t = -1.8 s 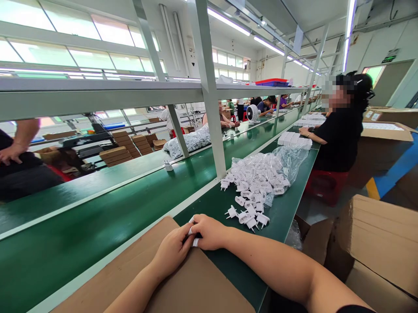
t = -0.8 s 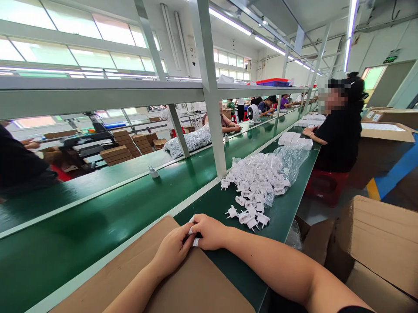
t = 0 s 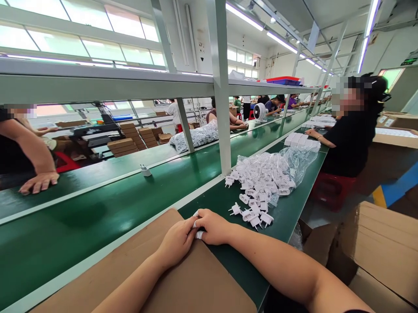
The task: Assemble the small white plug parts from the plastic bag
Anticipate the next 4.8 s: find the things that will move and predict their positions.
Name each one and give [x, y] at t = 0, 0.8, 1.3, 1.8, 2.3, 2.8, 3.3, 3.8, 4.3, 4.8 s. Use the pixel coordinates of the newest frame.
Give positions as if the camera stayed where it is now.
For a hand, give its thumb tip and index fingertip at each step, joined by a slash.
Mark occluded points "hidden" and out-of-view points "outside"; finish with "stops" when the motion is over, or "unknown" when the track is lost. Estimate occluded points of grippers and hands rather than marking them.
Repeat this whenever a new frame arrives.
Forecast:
left hand: [197, 225]/[199, 230] [195, 226]/[196, 231] [192, 227]/[195, 230] [192, 229]/[188, 238] stops
right hand: [196, 235]/[198, 235] [195, 237]/[198, 236] [195, 239]/[193, 234] [195, 244]/[192, 241] [195, 241]/[190, 240] [194, 244]/[194, 241] [194, 245]/[193, 241] stops

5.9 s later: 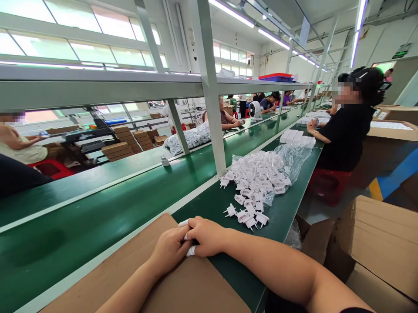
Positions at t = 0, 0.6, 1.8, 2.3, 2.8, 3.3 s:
left hand: [188, 235]/[184, 244] [188, 236]/[184, 244] [192, 234]/[192, 236] [189, 231]/[186, 235] [189, 229]/[188, 234] [179, 228]/[183, 217]
right hand: [190, 251]/[193, 246] [190, 251]/[193, 247] [189, 245]/[186, 245] [187, 238]/[189, 241] unknown

